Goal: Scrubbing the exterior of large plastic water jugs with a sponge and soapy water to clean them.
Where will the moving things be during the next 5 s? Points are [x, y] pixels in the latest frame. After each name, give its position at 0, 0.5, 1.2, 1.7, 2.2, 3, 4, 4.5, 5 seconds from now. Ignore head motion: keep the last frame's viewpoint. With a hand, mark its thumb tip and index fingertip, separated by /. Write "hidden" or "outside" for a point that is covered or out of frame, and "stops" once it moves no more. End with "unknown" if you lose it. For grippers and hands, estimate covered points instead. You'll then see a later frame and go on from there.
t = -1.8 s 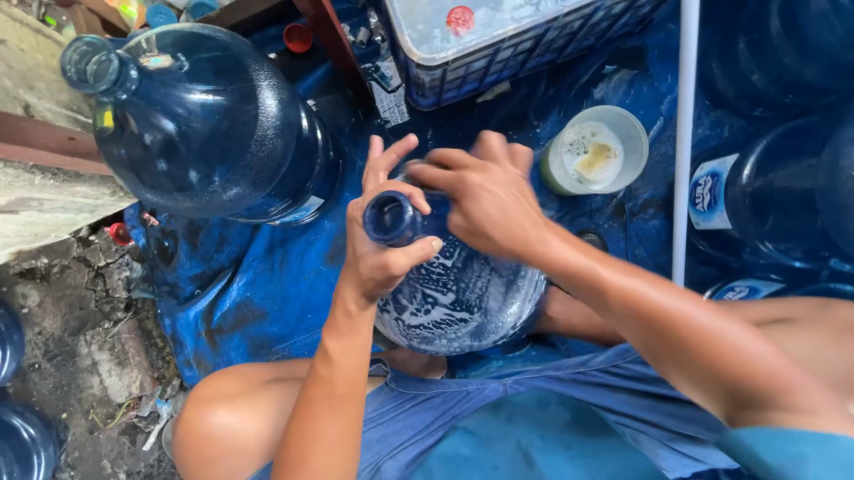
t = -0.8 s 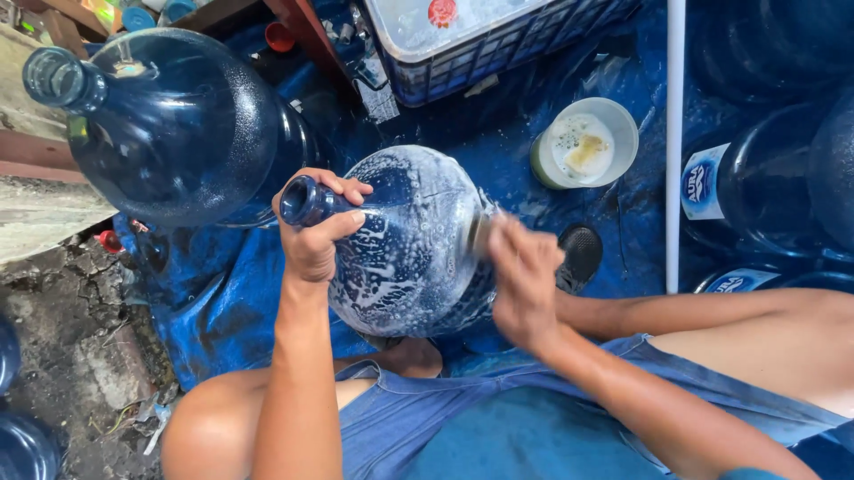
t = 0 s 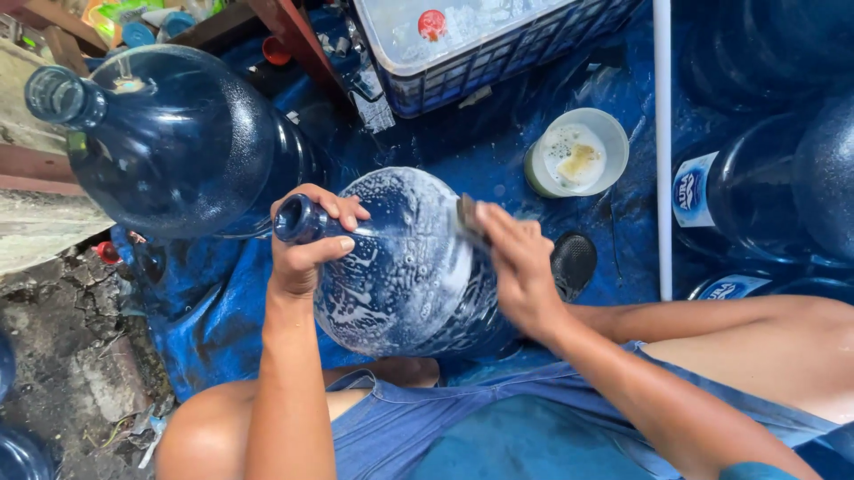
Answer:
soapy blue water jug: [411, 261] [418, 263] [416, 243] [415, 241] [414, 238] [401, 231] [410, 242] stops
brown scrubbing sponge: [470, 217] [394, 182] [566, 140] [558, 155] [577, 135] [450, 210] [452, 189] [457, 216] [437, 269]
left hand: [361, 244]/[336, 221] [385, 223]/[360, 205] [331, 228]/[297, 215] [314, 233]/[277, 224] [329, 229]/[293, 223] [291, 211]/[271, 224] [315, 214]/[291, 219] [304, 212]/[282, 219] [305, 213]/[281, 220]
right hand: [503, 244]/[479, 215] [444, 197]/[391, 178] [576, 166]/[582, 129] [557, 171]/[565, 165] [584, 143]/[586, 127] [443, 238]/[446, 210] [457, 220]/[457, 189] [474, 250]/[466, 217] [463, 290]/[439, 270]

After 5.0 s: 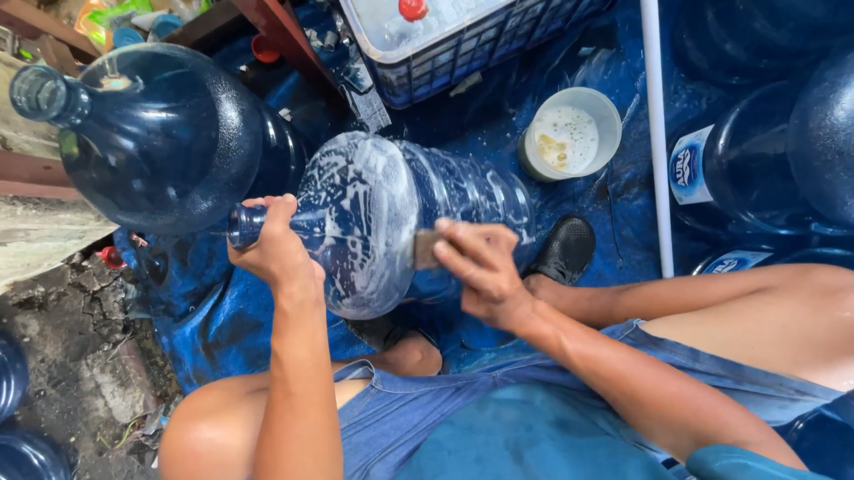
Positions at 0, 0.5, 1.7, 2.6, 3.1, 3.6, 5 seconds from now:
soapy blue water jug: [398, 223] [404, 235] [401, 229] [401, 230] [405, 243] [400, 249] [409, 249]
brown scrubbing sponge: [428, 248] [463, 180] [436, 154] [427, 222] [464, 190] [450, 271] [442, 178]
left hand: [296, 199]/[272, 206] [311, 204]/[281, 202] [319, 197]/[287, 200] [310, 200]/[274, 196] [326, 216]/[285, 203] [305, 207]/[274, 205] [329, 237]/[290, 217]
right hand: [456, 268]/[430, 248] [486, 211]/[474, 176] [451, 177]/[443, 146] [450, 243]/[431, 217] [486, 211]/[471, 182] [438, 298]/[460, 251] [462, 194]/[447, 163]

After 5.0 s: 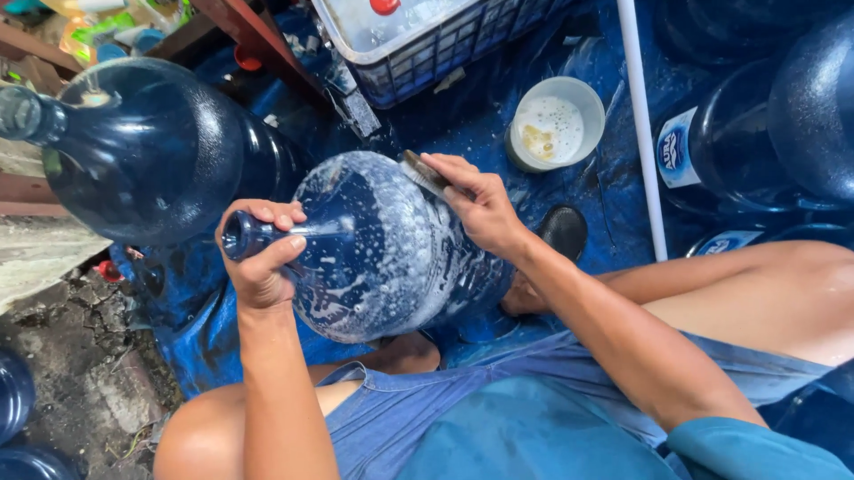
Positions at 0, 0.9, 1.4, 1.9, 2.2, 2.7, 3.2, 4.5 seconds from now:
soapy blue water jug: [392, 245] [380, 236] [377, 226] [374, 223] [385, 214] [381, 233] [382, 233] [389, 244]
brown scrubbing sponge: [422, 173] [413, 177] [400, 252] [424, 260] [441, 164] [435, 164] [431, 199] [439, 204]
left hand: [311, 238]/[271, 221] [290, 227]/[248, 211] [284, 218]/[243, 208] [273, 222]/[232, 214] [327, 235]/[289, 212] [297, 205]/[259, 207] [298, 211]/[260, 211] [316, 252]/[275, 230]
right hand: [444, 188]/[425, 158] [436, 201]/[417, 169] [427, 271]/[403, 257] [449, 279]/[425, 267] [450, 192]/[448, 152] [452, 178]/[446, 152] [440, 229]/[438, 186] [450, 239]/[447, 200]

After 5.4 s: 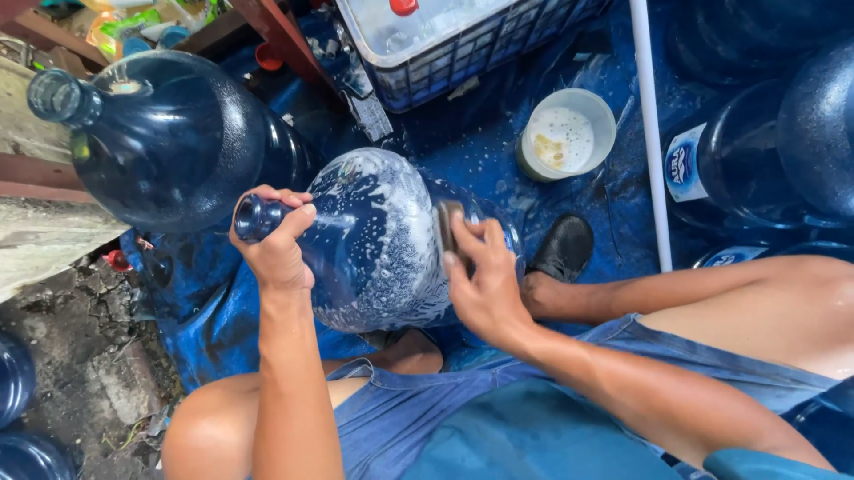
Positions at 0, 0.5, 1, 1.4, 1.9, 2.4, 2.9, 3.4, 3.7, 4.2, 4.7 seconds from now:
soapy blue water jug: [400, 241] [406, 247] [399, 245] [402, 252] [405, 247] [398, 241] [394, 232] [393, 229] [398, 237] [390, 224] [391, 225]
brown scrubbing sponge: [448, 229] [459, 199] [454, 237] [434, 181] [464, 197] [449, 210] [454, 195] [445, 227] [454, 173] [456, 251] [428, 261]
left hand: [320, 207]/[282, 197] [334, 210]/[297, 197] [318, 213]/[281, 201] [337, 224]/[301, 207] [337, 214]/[301, 197] [328, 208]/[291, 191] [321, 199]/[284, 186] [299, 200]/[262, 200] [319, 204]/[286, 200] [285, 202]/[253, 210] [292, 203]/[259, 214]
right hand: [450, 260]/[452, 223] [470, 216]/[469, 188] [454, 267]/[454, 227] [454, 195]/[437, 168] [472, 206]/[471, 191] [459, 238]/[456, 195] [464, 225]/[461, 186] [444, 254]/[448, 215] [463, 192]/[462, 169] [450, 276]/[462, 238] [415, 288]/[433, 248]

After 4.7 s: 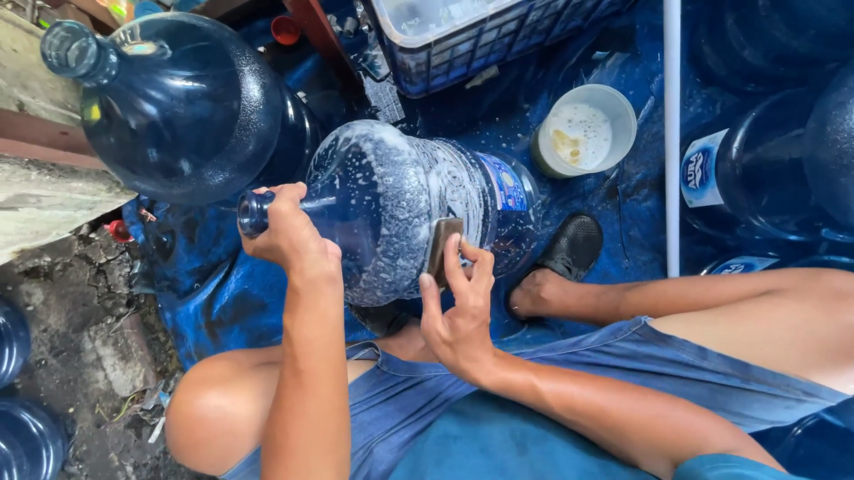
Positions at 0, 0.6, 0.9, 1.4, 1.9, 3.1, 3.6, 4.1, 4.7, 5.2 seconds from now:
soapy blue water jug: [406, 211] [405, 191] [403, 200] [409, 226] [405, 224] [412, 222] [409, 219] [408, 221] [415, 218] [413, 214]
brown scrubbing sponge: [443, 249] [461, 205] [457, 158] [440, 149] [456, 179] [466, 170] [451, 261] [452, 243] [482, 173] [444, 224]
left hand: [306, 182]/[272, 191] [332, 205]/[283, 187] [325, 167]/[269, 154] [328, 185]/[296, 182] [321, 188]/[285, 182] [334, 224]/[295, 201] [308, 179]/[283, 181] [312, 187]/[279, 181] [343, 210]/[305, 190] [333, 169]/[297, 160]
right hand: [428, 277]/[450, 236] [452, 237]/[466, 192] [466, 193]/[464, 148] [457, 168]/[451, 141] [470, 213]/[463, 170] [492, 192]/[470, 163] [437, 292]/[463, 245] [443, 277]/[454, 228] [500, 203]/[488, 167] [476, 252]/[446, 230]

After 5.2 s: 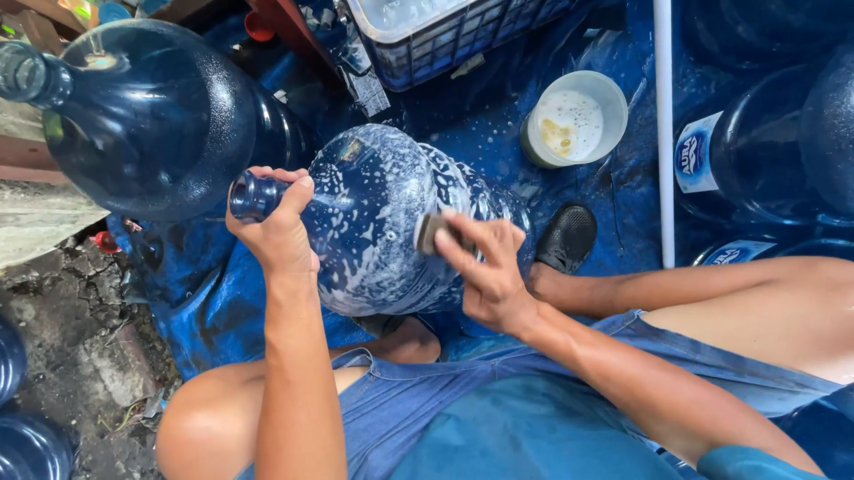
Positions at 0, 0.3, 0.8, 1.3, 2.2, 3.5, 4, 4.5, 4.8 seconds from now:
soapy blue water jug: [400, 221] [401, 225] [412, 242] [415, 246] [395, 221] [400, 229] [389, 218] stops
brown scrubbing sponge: [431, 233] [443, 167] [447, 160] [447, 165] [408, 233] [445, 167] [456, 168] [449, 150] [484, 183]
left hand: [315, 179]/[277, 171] [311, 183]/[276, 176] [346, 203]/[309, 197] [349, 212]/[313, 198] [295, 188]/[260, 187] [318, 195]/[281, 196] [280, 191]/[249, 196] [287, 191]/[255, 198] [287, 189]/[255, 192]
right hand: [465, 260]/[433, 240] [465, 194]/[447, 155] [462, 169]/[454, 148] [459, 173]/[455, 154] [449, 260]/[418, 236] [456, 188]/[454, 157] [467, 199]/[462, 166] [463, 165]/[458, 140] [494, 209]/[487, 177]

